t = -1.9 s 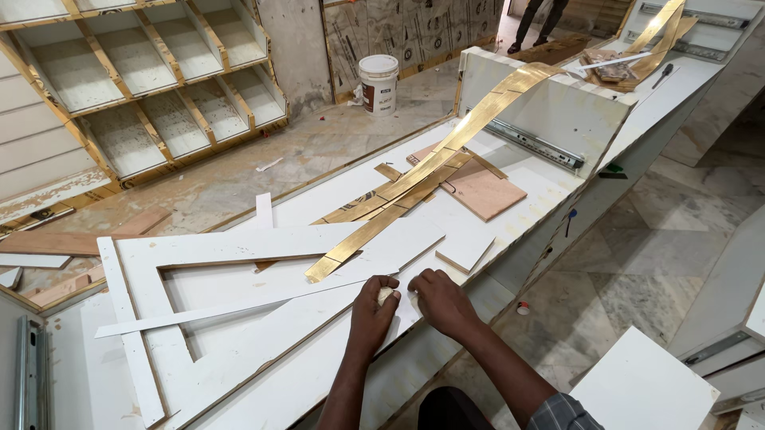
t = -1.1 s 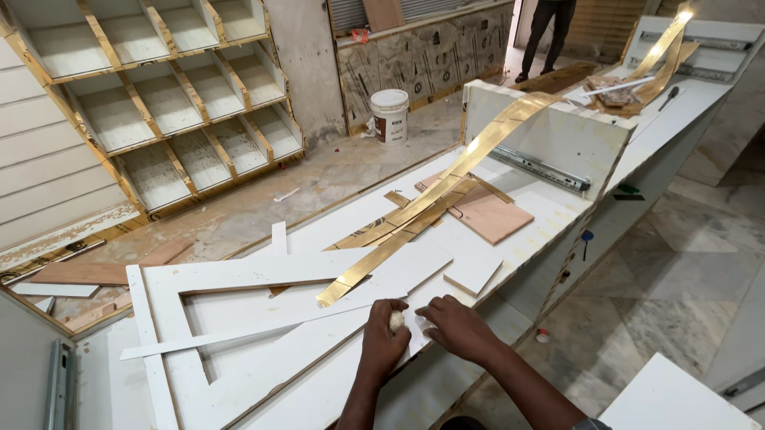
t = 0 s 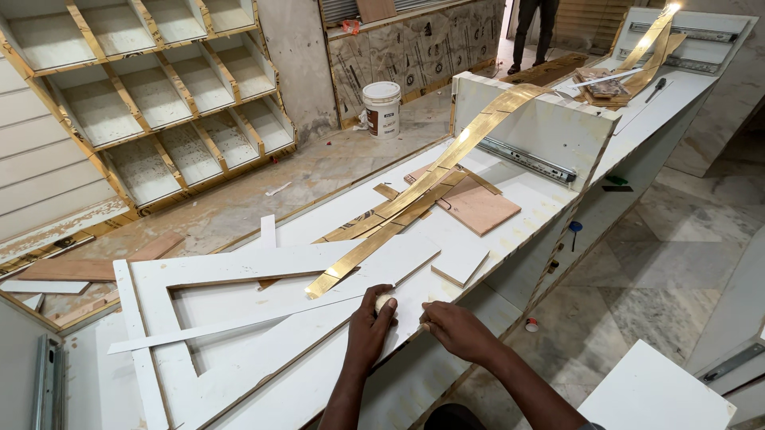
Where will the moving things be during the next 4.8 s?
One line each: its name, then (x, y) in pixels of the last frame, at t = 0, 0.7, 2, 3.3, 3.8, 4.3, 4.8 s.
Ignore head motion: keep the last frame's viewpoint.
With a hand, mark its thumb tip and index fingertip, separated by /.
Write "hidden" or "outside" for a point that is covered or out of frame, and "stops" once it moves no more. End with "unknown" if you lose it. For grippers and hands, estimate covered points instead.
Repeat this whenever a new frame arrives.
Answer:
cream-colored lump of putty: (384, 305) (385, 310) (382, 308) (381, 303) (372, 307) (367, 304) (373, 310)
small flat scraper blade: (424, 327) (422, 332) (411, 323) (403, 300) (393, 301) (388, 300) hidden
left hand: (393, 301)/(391, 293) (398, 310)/(393, 302) (370, 299)/(388, 293) (375, 297)/(388, 292) (360, 298)/(375, 297) (373, 298)/(375, 294) (362, 296)/(379, 299)
right hand: (424, 325)/(423, 315) (425, 338)/(423, 324) (422, 324)/(423, 316) (397, 296)/(403, 298) (381, 304)/(387, 301) (385, 307)/(392, 314) (376, 321)/(382, 312)

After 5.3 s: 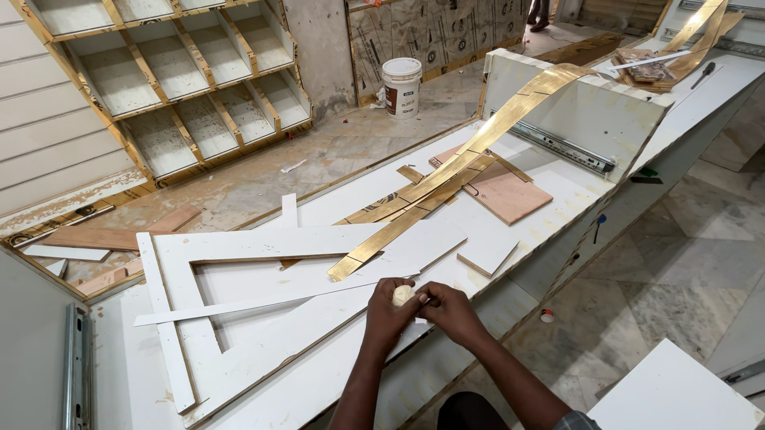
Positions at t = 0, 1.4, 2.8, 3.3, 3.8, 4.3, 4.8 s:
cream-colored lump of putty: (403, 295) (424, 289) (425, 279) (436, 277) (432, 281) (432, 279) (430, 273)
small flat scraper blade: hidden (462, 284) hidden (455, 283) (458, 297) (461, 310) (444, 392)
left hand: (425, 293)/(412, 286) (445, 294)/(431, 272) (437, 272)/(432, 279) (446, 279)/(438, 266) (446, 290)/(442, 270) (434, 292)/(441, 264) (431, 279)/(435, 262)
right hand: (416, 307)/(417, 300) (476, 275)/(464, 273) (463, 283)/(460, 279) (462, 294)/(451, 273) (483, 301)/(471, 300) (475, 332)/(466, 319) (444, 407)/(447, 392)

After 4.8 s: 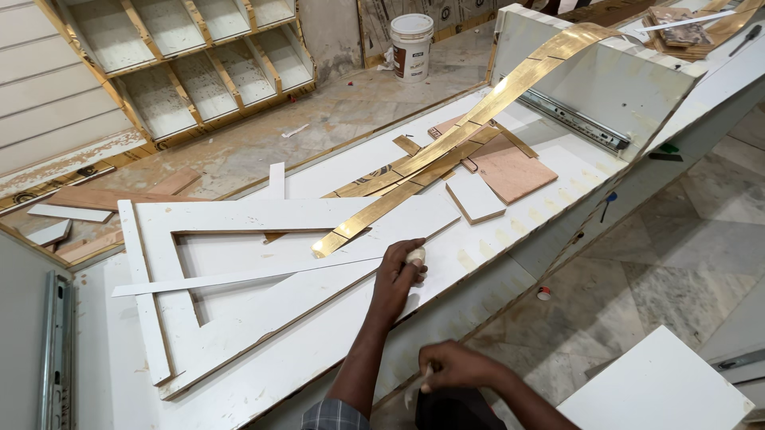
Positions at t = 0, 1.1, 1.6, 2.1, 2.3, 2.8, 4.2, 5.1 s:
cream-colored lump of putty: (416, 256) (413, 254) (400, 250) (402, 257) (402, 259) (417, 257) hidden hidden
small flat scraper blade: (427, 374) (428, 258) (412, 260) hidden hidden hidden hidden hidden
left hand: (416, 262)/(422, 244) (422, 256)/(420, 242) (400, 250)/(401, 237) (389, 246)/(403, 248) (388, 243)/(403, 247) (405, 247)/(414, 250) (441, 229)/(442, 250) (432, 229)/(440, 246)
right hand: (426, 389)/(430, 375) (433, 248)/(438, 255) (419, 254)/(422, 256) (412, 262)/(414, 264) (411, 265)/(416, 261) (412, 265)/(422, 255) (465, 246)/(461, 245) (457, 245)/(461, 244)

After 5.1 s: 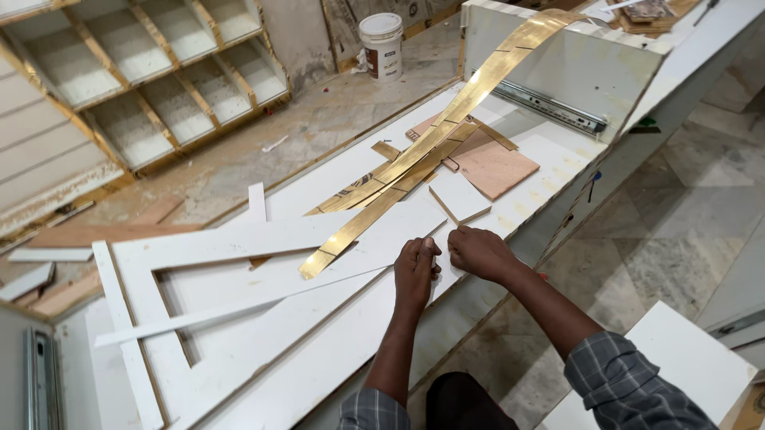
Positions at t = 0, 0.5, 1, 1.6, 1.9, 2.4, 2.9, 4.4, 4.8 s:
cream-colored lump of putty: hidden hidden hidden (428, 260) (434, 258) (439, 253) (443, 247) (441, 264) (439, 267)
small flat scraper blade: hidden hidden hidden hidden (476, 283) (466, 298) (456, 314) hidden hidden
left hand: (428, 238)/(438, 254) (438, 238)/(445, 257) (438, 245)/(438, 255) (445, 249)/(440, 256) (453, 250)/(446, 255) (440, 243)/(448, 254) (431, 239)/(447, 236) (437, 249)/(439, 249) (436, 255)/(435, 248)
right hand: (455, 251)/(459, 250) (462, 257)/(463, 252) (460, 255)/(463, 255) (467, 276)/(465, 272) (490, 291)/(484, 288) (467, 311)/(458, 299) (473, 308)/(478, 298) (450, 257)/(458, 255) (456, 265)/(450, 261)

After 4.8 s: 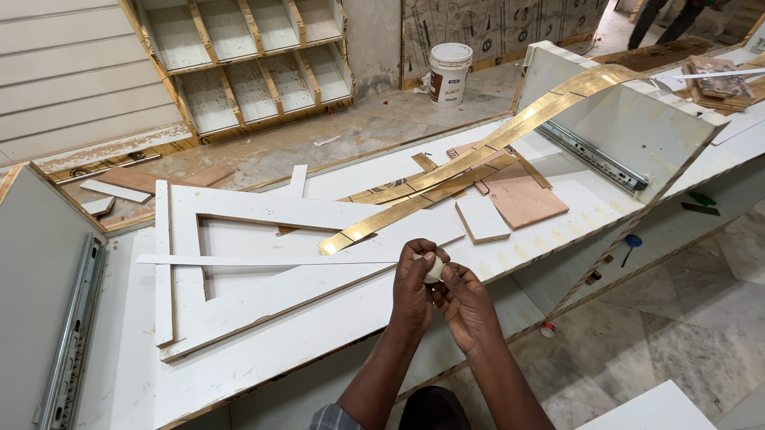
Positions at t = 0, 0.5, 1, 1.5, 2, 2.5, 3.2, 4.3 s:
cream-colored lump of putty: (432, 268) (447, 272) (435, 292) (432, 272) (438, 258) (450, 263) (447, 263) (443, 263)
small flat scraper blade: hidden hidden hidden hidden (483, 264) hidden hidden (487, 280)
left hand: (430, 254)/(431, 248) (415, 258)/(427, 258) (424, 287)/(431, 275) (450, 265)/(441, 280) (449, 264)/(444, 248) (465, 262)/(458, 263) stops
right hand: (448, 270)/(445, 267) (449, 282)/(461, 269) (437, 292)/(436, 274) (487, 268)/(481, 262) (489, 260)/(482, 256) (489, 265)/(485, 265) (486, 263)/(485, 259) (497, 284)/(493, 284)

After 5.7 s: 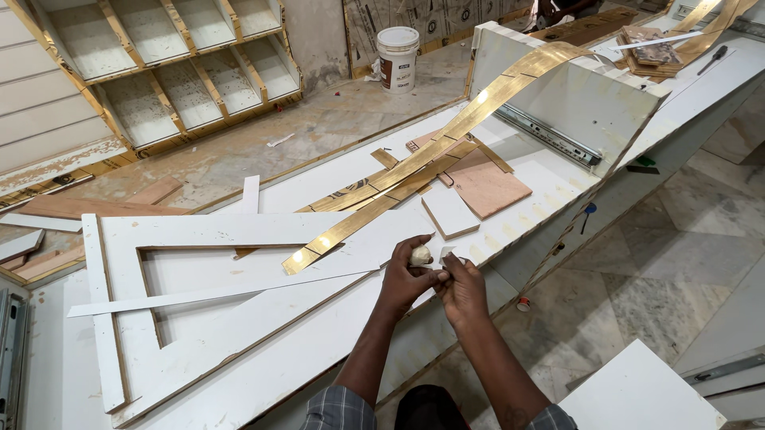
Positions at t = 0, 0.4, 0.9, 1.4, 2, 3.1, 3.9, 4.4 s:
cream-colored lump of putty: (420, 256) (417, 256) (412, 261) (413, 282) (411, 302) (470, 317) hidden hidden
small flat scraper blade: (447, 254) (431, 257) hidden hidden hidden hidden hidden hidden
left hand: (445, 277)/(429, 239) (430, 256)/(427, 246) (404, 255)/(410, 243) (395, 274)/(403, 256) (388, 300)/(401, 289) (471, 298)/(473, 318) (531, 321)/(536, 307) unknown
right hand: (449, 255)/(453, 260) (436, 251)/(442, 260) (428, 261)/(435, 270) (433, 282)/(436, 282) (410, 317)/(424, 308) (477, 318)/(472, 304) (557, 224)/(553, 211) (581, 279)/(576, 264)

